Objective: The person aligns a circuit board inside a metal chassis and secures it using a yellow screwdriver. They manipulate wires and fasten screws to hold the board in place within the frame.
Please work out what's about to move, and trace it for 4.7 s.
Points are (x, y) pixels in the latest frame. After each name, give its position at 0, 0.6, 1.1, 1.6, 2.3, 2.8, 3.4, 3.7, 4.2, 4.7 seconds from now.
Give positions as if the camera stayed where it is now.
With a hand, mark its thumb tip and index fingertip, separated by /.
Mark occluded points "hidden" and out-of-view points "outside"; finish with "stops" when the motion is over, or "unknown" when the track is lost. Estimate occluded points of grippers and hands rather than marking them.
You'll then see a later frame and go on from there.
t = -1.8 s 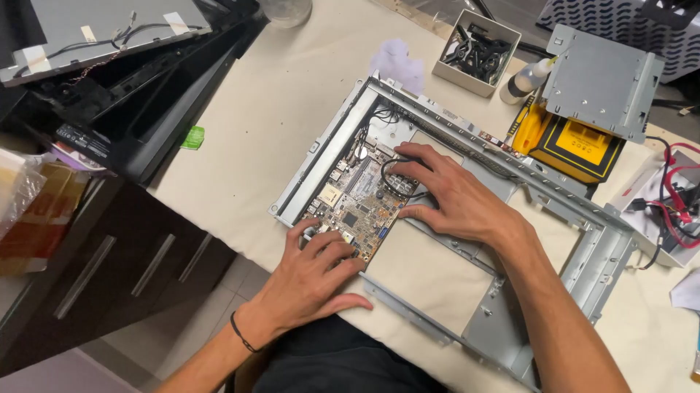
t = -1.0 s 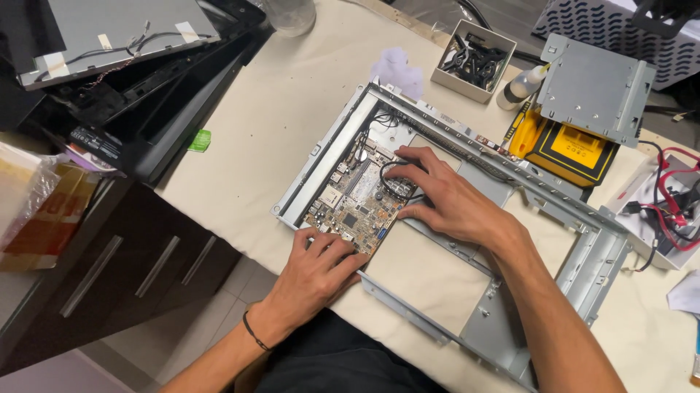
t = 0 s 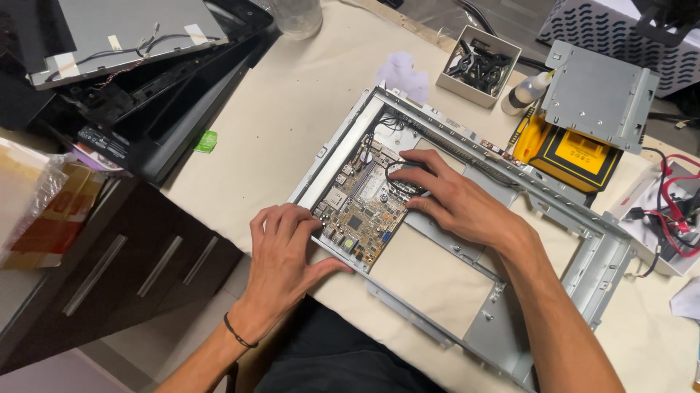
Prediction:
looped black cable: (402, 181) (402, 181) (402, 181) (392, 183) (392, 189) stops
left hand: (351, 270)/(319, 228) (346, 269)/(319, 228) (346, 270)/(318, 230) (347, 268)/(318, 229) (347, 267)/(318, 229) (346, 267)/(318, 228) (347, 266)/(319, 228) (347, 267)/(318, 228) (345, 268)/(308, 231) (349, 269)/(306, 234)
right hand: (404, 203)/(388, 178) (404, 205)/(387, 179) (403, 207)/(387, 179) (372, 263)/(384, 181) (370, 258)/(384, 188) (370, 260)/(384, 187) (371, 261)/(386, 189) (372, 266)/(387, 195) (372, 268)/(385, 195) (377, 263)/(385, 190)

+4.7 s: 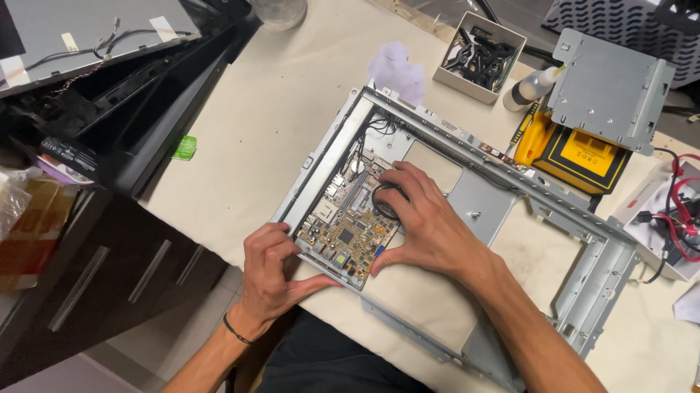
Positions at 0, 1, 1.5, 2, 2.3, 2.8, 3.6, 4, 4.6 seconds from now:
looped black cable: (384, 200) (388, 205) (391, 216) stops
left hand: (342, 281)/(294, 247) (337, 281)/(298, 248) (338, 280)/(301, 250) (340, 284)/(323, 236) (338, 287)/(327, 238) (337, 289)/(326, 240) (330, 282)/(315, 223) (331, 283)/(319, 243) (331, 285)/(317, 247)
right hand: (370, 276)/(377, 198) (393, 229)/(396, 169) (391, 230)/(391, 177) (385, 240)/(389, 187) (384, 238)/(386, 187) (383, 240)/(385, 188) (381, 241)/(384, 185) (382, 239)/(384, 190) (385, 240)/(386, 196)

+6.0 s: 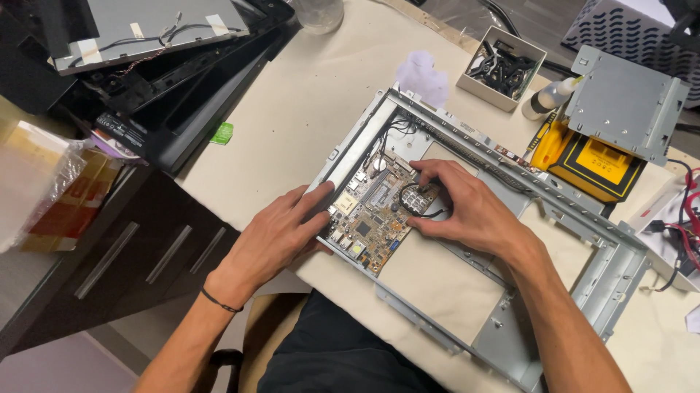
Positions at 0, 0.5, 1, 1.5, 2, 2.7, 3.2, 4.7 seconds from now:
left hand: (323, 242)/(326, 217) (327, 240)/(325, 217) (326, 243)/(329, 207) (315, 235)/(321, 210) (319, 240)/(321, 209) (320, 242)/(318, 206) (321, 239)/(322, 210) (320, 241)/(324, 202)
right hand: (411, 221)/(421, 184) (412, 222)/(428, 186) (412, 223)/(429, 187) (413, 223)/(433, 190) (413, 224)/(427, 189) (351, 213)/(348, 196) (337, 214)/(337, 198) (353, 212)/(380, 150)

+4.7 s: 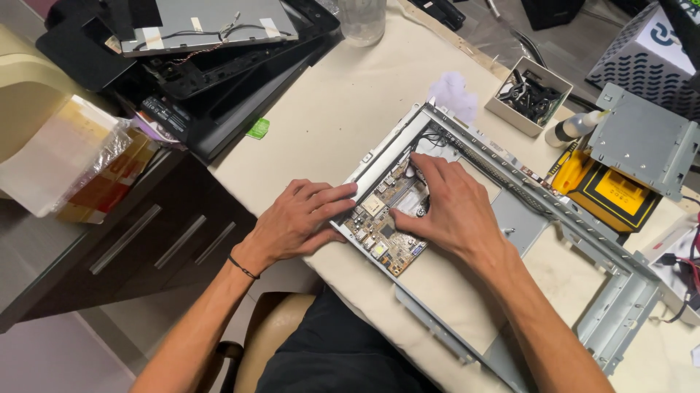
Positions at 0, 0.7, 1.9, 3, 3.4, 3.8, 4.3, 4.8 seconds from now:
looped black cable: (447, 203) (447, 203) (447, 203) (447, 203) (447, 203) (447, 203) (445, 216) (471, 206)
right hand: (384, 216)/(415, 160) (383, 216)/(416, 168) (380, 215)/(412, 182) (380, 217)/(409, 181) (380, 223)/(410, 188) (379, 223)/(410, 190) (423, 242)/(426, 198) (467, 213)/(458, 196)

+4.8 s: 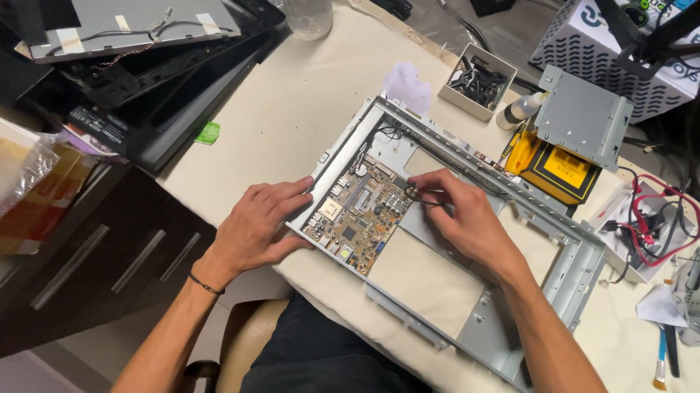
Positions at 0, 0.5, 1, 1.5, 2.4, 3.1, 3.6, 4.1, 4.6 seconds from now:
looped black cable: (425, 195) (415, 196) (408, 195) (401, 199) (415, 162) (404, 189) hidden hidden hidden
thin black wire: (381, 132) (381, 132) (381, 132) (381, 132) (361, 131) (369, 132) stops
left hand: (315, 244)/(315, 196) (315, 243)/(315, 196) (329, 204)/(325, 172) (351, 164)/(334, 159) (348, 140)/(348, 140) (350, 144)/(350, 141) (348, 143)/(344, 138) (345, 142)/(342, 138) (340, 145)/(336, 140)
right hand: (427, 201)/(417, 185) (418, 205)/(410, 178) (409, 204)/(410, 178) (406, 207)/(406, 183) (433, 174)/(423, 147) (401, 175)/(405, 183) (366, 168)/(360, 163) (364, 166)/(354, 158) (373, 168)/(368, 160)

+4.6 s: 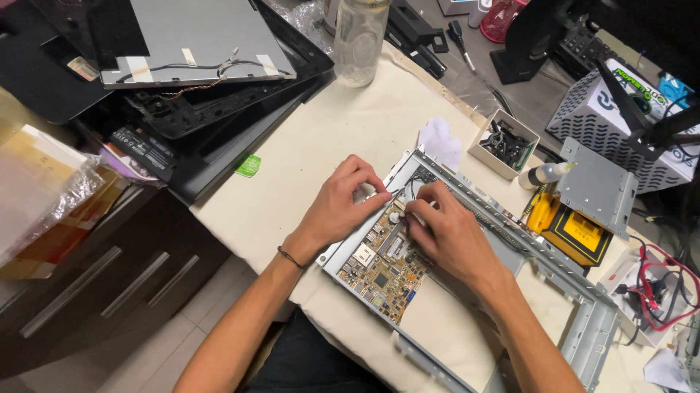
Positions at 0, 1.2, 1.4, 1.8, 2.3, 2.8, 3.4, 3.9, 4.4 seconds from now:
right hand: (413, 221)/(409, 213) (402, 212)/(393, 207) (403, 214)/(398, 214) (399, 216)/(397, 214) (397, 216)/(396, 215) (398, 216)/(396, 215) (396, 213)/(391, 210) (395, 214)/(391, 213) (407, 215)/(395, 210)

